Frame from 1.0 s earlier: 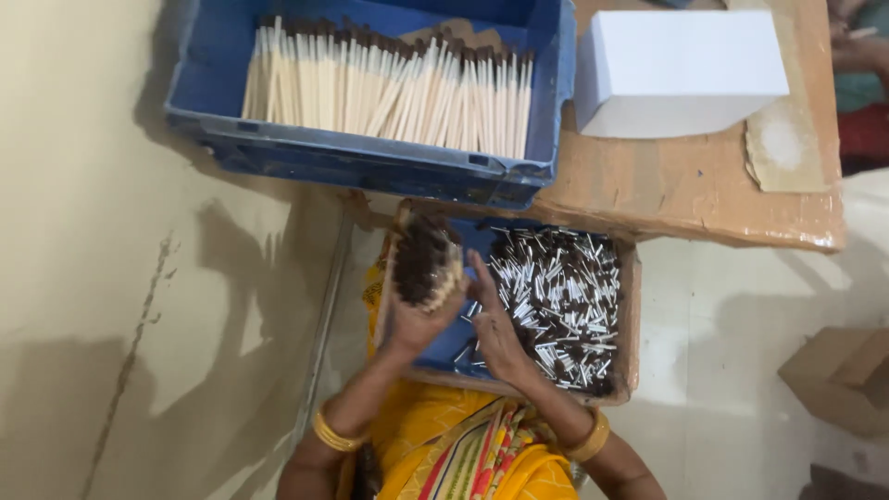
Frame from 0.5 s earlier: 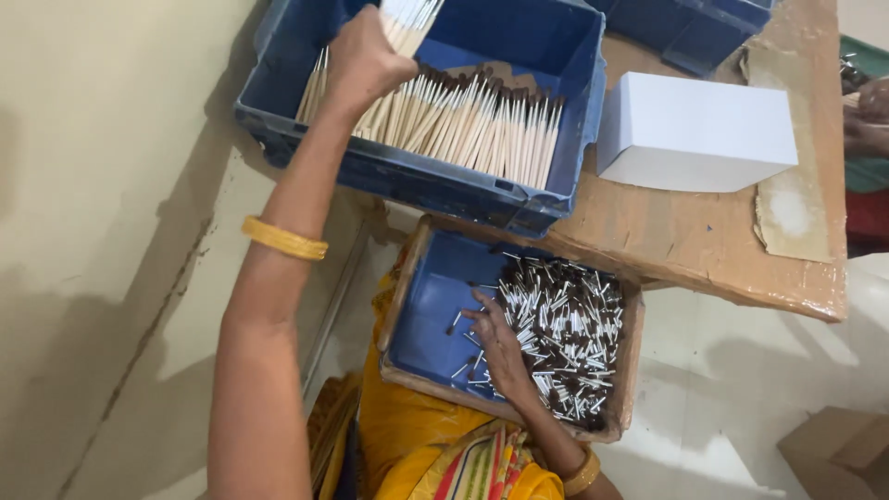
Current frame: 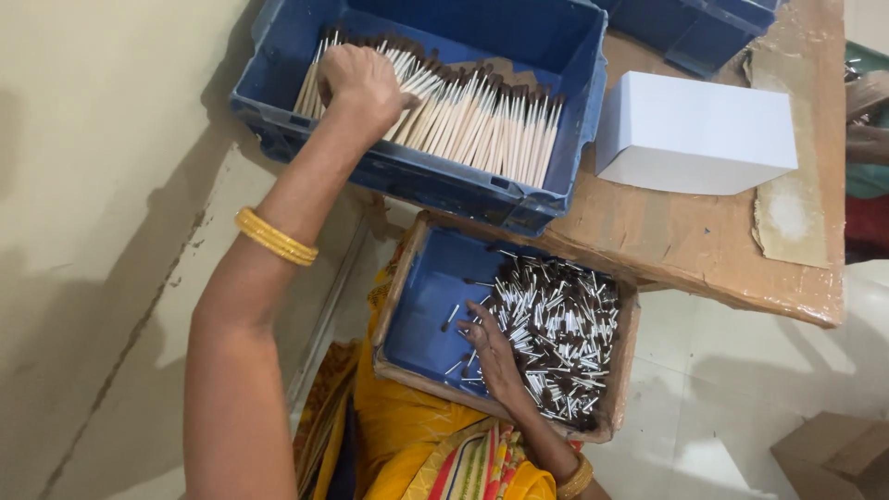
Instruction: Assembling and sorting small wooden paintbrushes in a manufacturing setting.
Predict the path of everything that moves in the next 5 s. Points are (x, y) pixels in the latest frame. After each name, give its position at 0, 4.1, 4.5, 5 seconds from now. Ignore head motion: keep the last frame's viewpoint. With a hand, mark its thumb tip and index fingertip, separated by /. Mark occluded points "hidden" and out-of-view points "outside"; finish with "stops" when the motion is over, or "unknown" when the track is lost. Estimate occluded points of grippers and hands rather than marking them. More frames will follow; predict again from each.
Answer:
bundle of bare wooden brush handles: hidden hidden (745, 94) (687, 119)
left hand: (425, 109)/(363, 93) (448, 268)/(448, 237) (744, 151)/(689, 52) (738, 139)/(714, 102)

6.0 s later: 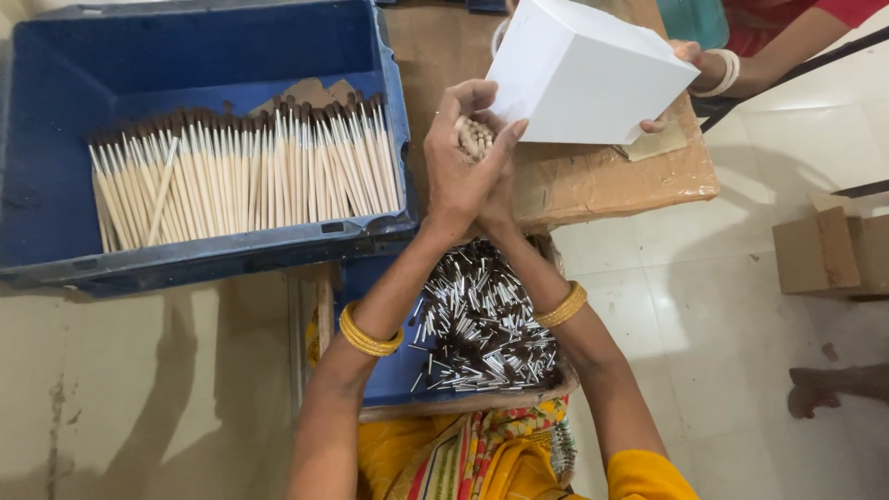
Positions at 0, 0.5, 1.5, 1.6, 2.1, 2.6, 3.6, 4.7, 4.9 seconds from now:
bundle of bare wooden brush handles: (475, 139) (489, 153) (425, 347) (419, 347) (366, 342) (407, 346) (409, 338) stops
left hand: (522, 124)/(490, 84) (493, 109)/(507, 96) (440, 358)/(445, 325) (434, 352)/(436, 326) (385, 340)/(377, 320) (422, 356)/(422, 329) (426, 344)/(425, 323) (417, 335)/(417, 316) (421, 339)/(416, 315)
right hand: (453, 149)/(476, 114) (448, 169)/(481, 123) (431, 383)/(413, 374) (420, 383)/(405, 369) (418, 341)/(403, 308) (438, 332)/(435, 320) (460, 313)/(455, 313) (441, 352)/(422, 343) (438, 355)/(416, 348)

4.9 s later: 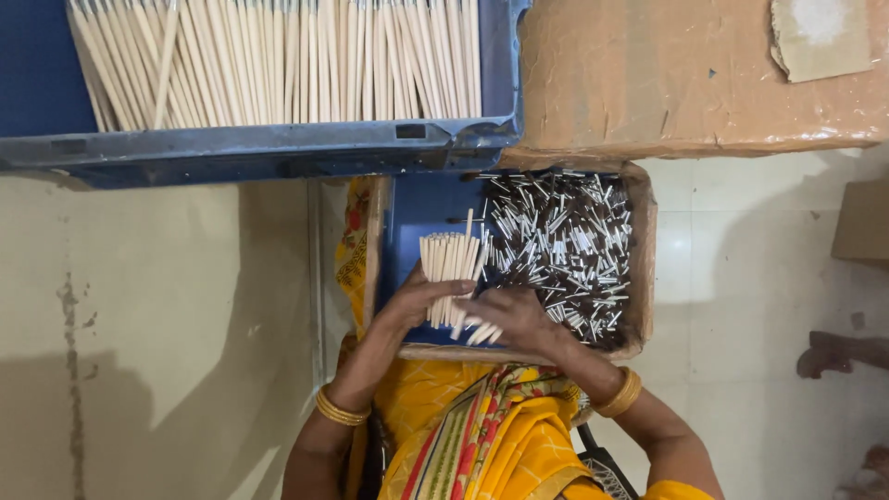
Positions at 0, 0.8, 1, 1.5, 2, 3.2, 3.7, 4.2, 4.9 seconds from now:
bundle of bare wooden brush handles: (451, 281) (445, 282) (444, 283) (442, 282) (440, 288) (445, 299) (449, 292) (451, 297) (446, 302)
left hand: (464, 286)/(459, 257) (459, 282)/(460, 263) (457, 284)/(459, 263) (459, 287)/(453, 259) (456, 295)/(456, 267) (452, 298)/(452, 276) stops
right hand: (480, 305)/(460, 297) (476, 304)/(457, 294) (479, 306)/(458, 294) (473, 294)/(468, 284) (488, 281)/(472, 271) (484, 339)/(456, 308) (484, 282)/(490, 282) (491, 297)/(487, 292) (480, 327)/(456, 312)

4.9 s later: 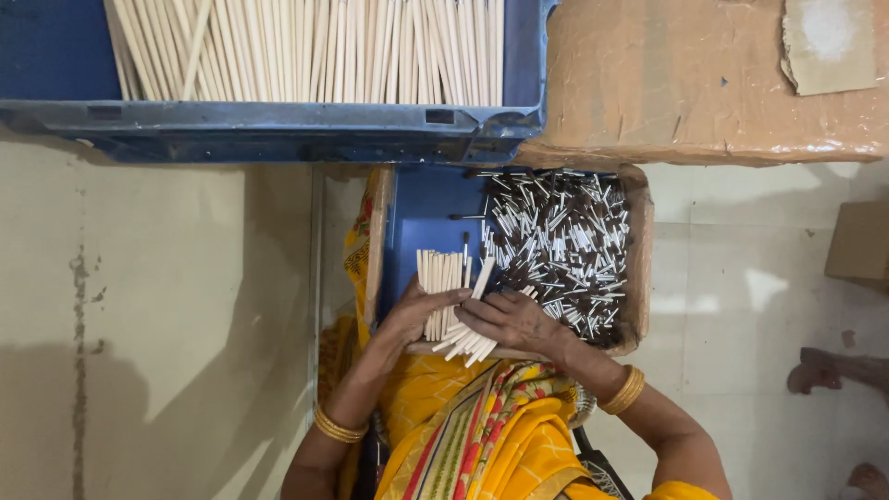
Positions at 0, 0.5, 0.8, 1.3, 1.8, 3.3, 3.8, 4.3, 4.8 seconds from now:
bundle of bare wooden brush handles: (453, 300) (453, 301) (459, 304) (456, 303) (472, 287) (468, 305) (477, 298) (493, 286) (480, 302)
left hand: (462, 294)/(463, 278) (462, 293)/(461, 280) (463, 295)/(460, 281) (463, 294)/(455, 277) (464, 296)/(467, 285) (466, 288)/(468, 274) (468, 297)/(482, 268) stops
right hand: (485, 326)/(463, 309) (485, 319)/(467, 309) (490, 314)/(478, 305) (481, 316)/(478, 303) (501, 265)/(501, 256) (485, 329)/(466, 306) (485, 303)/(494, 291) (489, 282)/(484, 272) (485, 299)/(489, 284)

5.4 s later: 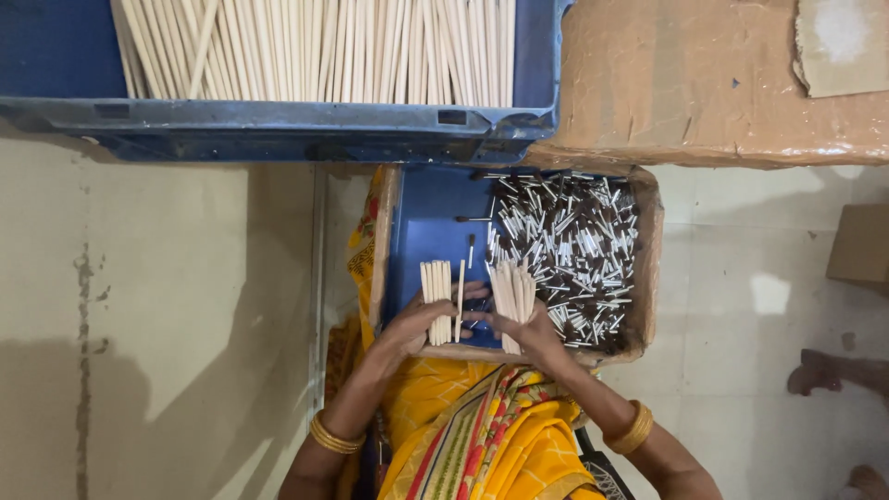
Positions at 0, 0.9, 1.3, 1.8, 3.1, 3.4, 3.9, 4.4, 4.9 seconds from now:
bundle of bare wooden brush handles: (495, 299) (484, 287) (502, 297) (480, 310) (470, 330) (509, 284) (500, 285) (471, 329) (509, 283)
right hand: (492, 319)/(492, 295) (472, 297)/(472, 283) (492, 312)/(495, 297) (474, 328)/(477, 293) (482, 345)/(476, 306) (488, 299)/(494, 277) (477, 300)/(479, 274) (466, 335)/(470, 301) (486, 302)/(492, 276)

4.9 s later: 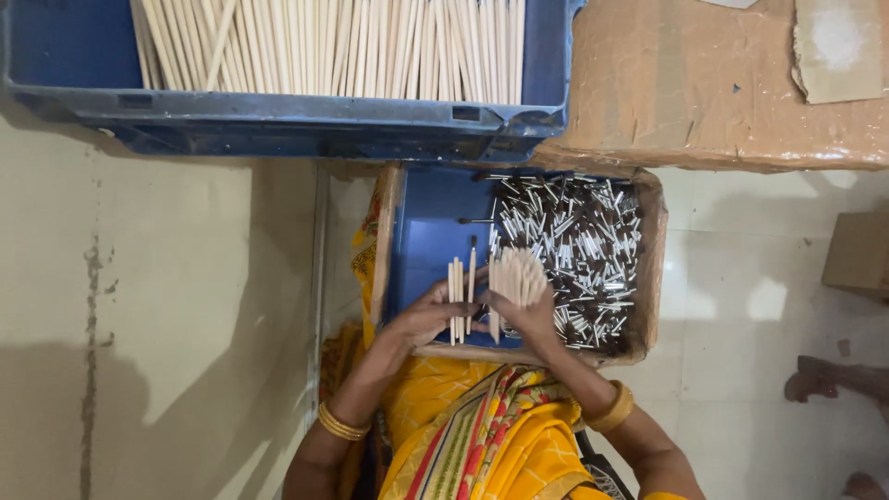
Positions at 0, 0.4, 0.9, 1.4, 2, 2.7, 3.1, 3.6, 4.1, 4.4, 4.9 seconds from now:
bundle of bare wooden brush handles: (513, 285) (489, 304) (494, 281) (650, 224) (681, 89) (678, 84) (688, 167) (756, 93) (749, 92) (754, 88) (853, 50)
white cardboard box: (729, 3) (729, 3) (729, 3) (729, 3) (729, 3) (729, 3) (729, 3) outside outside outside outside
left hand: (476, 307)/(489, 277) (468, 309)/(490, 271) (479, 274)/(492, 261) (616, 250)/(627, 207) (745, 127)/(779, 19) (731, 94)/outside (703, 150)/(720, 113) outside (689, 17)/outside (682, 41)/outside outside
right hand: (490, 302)/(496, 278) (477, 312)/(478, 284) (478, 303)/(486, 274) (630, 212)/(642, 183) (615, 140)/(623, 91) (613, 138)/(633, 85) (640, 245)/(683, 207) (740, 57)/(760, 59) (723, 61)/(745, 64) (735, 55)/(756, 57) (852, 10)/(882, 9)

